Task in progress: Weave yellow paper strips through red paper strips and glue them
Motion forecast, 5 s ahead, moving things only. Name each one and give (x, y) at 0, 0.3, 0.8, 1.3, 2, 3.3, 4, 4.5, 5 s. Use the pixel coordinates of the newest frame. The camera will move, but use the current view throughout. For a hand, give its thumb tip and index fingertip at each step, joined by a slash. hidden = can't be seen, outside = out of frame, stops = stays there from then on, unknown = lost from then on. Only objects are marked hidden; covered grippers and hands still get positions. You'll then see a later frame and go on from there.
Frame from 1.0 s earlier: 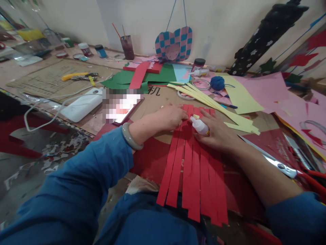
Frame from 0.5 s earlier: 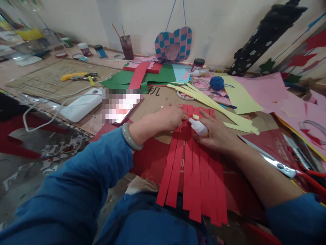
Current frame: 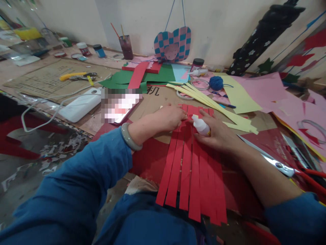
small white glue bottle: (201, 126) (216, 119) (215, 120) (198, 127) (193, 129) (192, 130) (200, 127) (203, 125) (198, 129)
right hand: (195, 134)/(192, 128) (203, 126)/(201, 120) (202, 127)/(201, 121) (191, 136)/(186, 128) (189, 137)/(183, 127) (189, 138)/(182, 126) (193, 134)/(186, 126) (195, 133)/(190, 126) (191, 137)/(184, 127)

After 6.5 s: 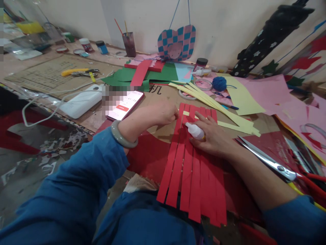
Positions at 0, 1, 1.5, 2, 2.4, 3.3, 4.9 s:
small white glue bottle: (196, 131) (195, 131) (210, 122) (224, 114) (235, 107) hidden hidden
right hand: (191, 139)/(183, 127) (190, 138)/(183, 127) (197, 131)/(193, 121) unknown

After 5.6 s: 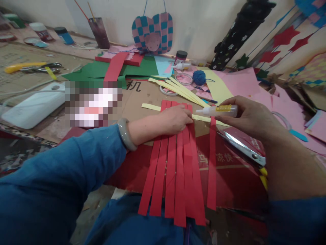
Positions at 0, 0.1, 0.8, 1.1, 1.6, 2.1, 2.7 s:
small white glue bottle: (220, 110) (220, 110) (215, 111) (214, 109) stops
right hand: (215, 116)/(220, 107) (214, 116)/(219, 108) (207, 116)/(214, 109) unknown

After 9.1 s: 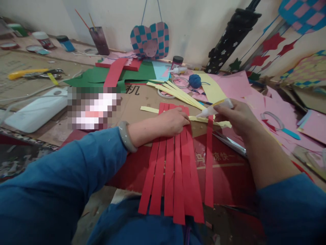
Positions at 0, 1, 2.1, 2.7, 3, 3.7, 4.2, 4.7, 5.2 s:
small white glue bottle: (217, 108) (270, 123) hidden (257, 134) stops
red paper strip: (209, 156) (209, 156) (206, 151) (209, 152) (208, 155) (209, 158) (207, 156) (208, 156) (200, 155)
right hand: (212, 107)/(215, 108) (263, 127)/(261, 131) (211, 109)/(208, 106) (207, 110)/(208, 109) (208, 108)/(208, 108) (200, 155)/(202, 140) (215, 150)/(210, 134) (207, 156)/(202, 141) (198, 154)/(193, 140)

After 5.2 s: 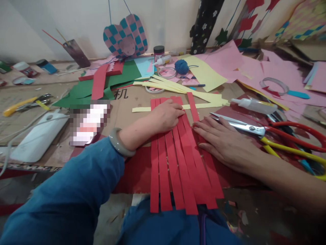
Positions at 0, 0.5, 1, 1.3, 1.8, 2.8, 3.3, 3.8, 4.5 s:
right hand: (199, 142)/(192, 129) (197, 142)/(194, 126) (195, 143)/(190, 130) (195, 144)/(191, 129) (194, 144)/(190, 128) (196, 142)/(192, 132) (200, 125)/(194, 118) (192, 114)/(185, 110) (190, 115)/(183, 112)

